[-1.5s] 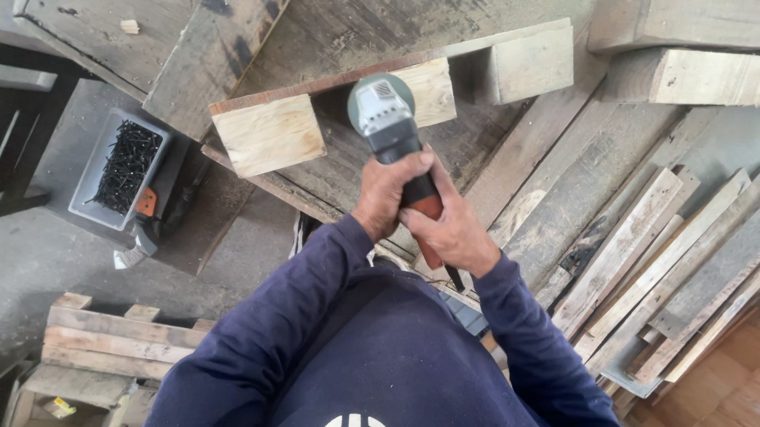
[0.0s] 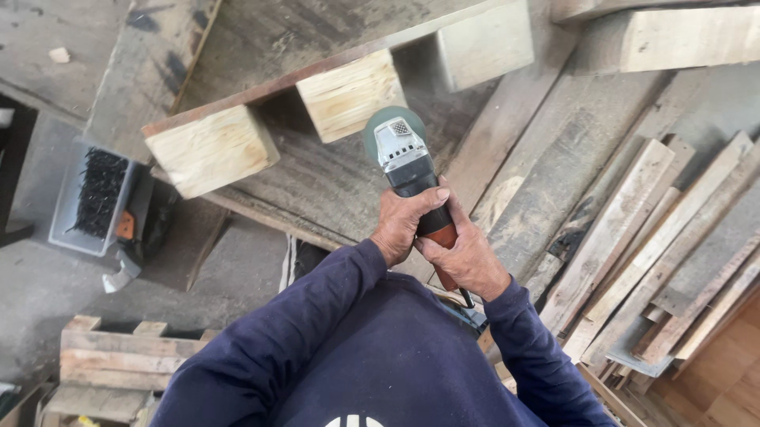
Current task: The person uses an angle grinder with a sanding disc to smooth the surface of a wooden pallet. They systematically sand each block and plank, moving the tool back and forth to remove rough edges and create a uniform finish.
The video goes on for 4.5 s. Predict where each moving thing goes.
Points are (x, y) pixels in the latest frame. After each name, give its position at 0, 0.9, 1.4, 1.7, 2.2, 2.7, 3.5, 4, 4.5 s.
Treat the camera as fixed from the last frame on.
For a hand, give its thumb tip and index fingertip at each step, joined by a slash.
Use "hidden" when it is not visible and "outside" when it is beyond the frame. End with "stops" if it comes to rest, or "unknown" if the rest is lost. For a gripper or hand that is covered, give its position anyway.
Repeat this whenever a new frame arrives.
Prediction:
angle grinder with green sanding disc: (413, 181) (526, 97) (518, 96) (505, 99) (514, 106) (543, 88) (515, 99) (571, 70) (561, 107)
left hand: (440, 192)/(436, 183) (561, 103)/(550, 103) (556, 98)/(540, 97) (545, 97)/(528, 95) (557, 104)/(538, 109) (579, 98)/(562, 102) (557, 93)/(542, 99) (611, 81)/(592, 86) (598, 118)/(580, 122)
right hand: (419, 241)/(442, 176) (528, 159)/(551, 99) (519, 154)/(541, 98) (513, 160)/(533, 101) (517, 167)/(541, 105) (539, 148)/(568, 96) (533, 161)/(541, 97) (566, 127)/(592, 86) (564, 150)/(581, 118)

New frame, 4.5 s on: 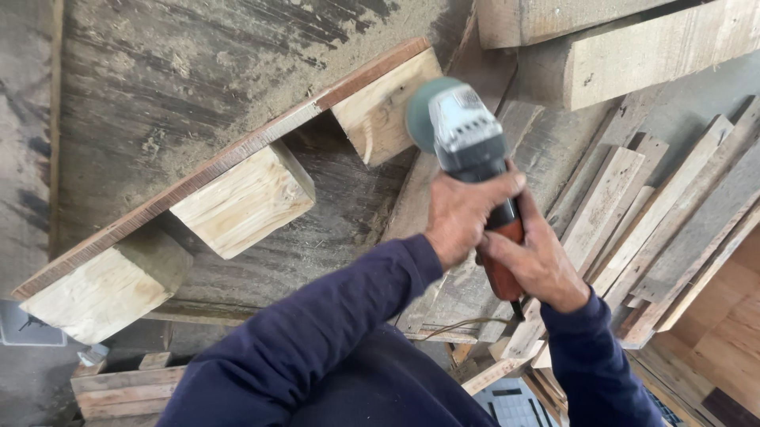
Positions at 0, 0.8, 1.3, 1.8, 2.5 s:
angle grinder with green sanding disc: (477, 164) (468, 127) (484, 205) (417, 235) (488, 185)
left hand: (518, 183)/(505, 176) (508, 150)/(499, 145) (519, 229)/(511, 216) (455, 246)/(441, 230) (524, 206)/(515, 188)
right hand: (479, 234)/(509, 163) (473, 211)/(491, 150) (477, 282)/(506, 217) (435, 297)/(448, 219) (482, 251)/(517, 180)

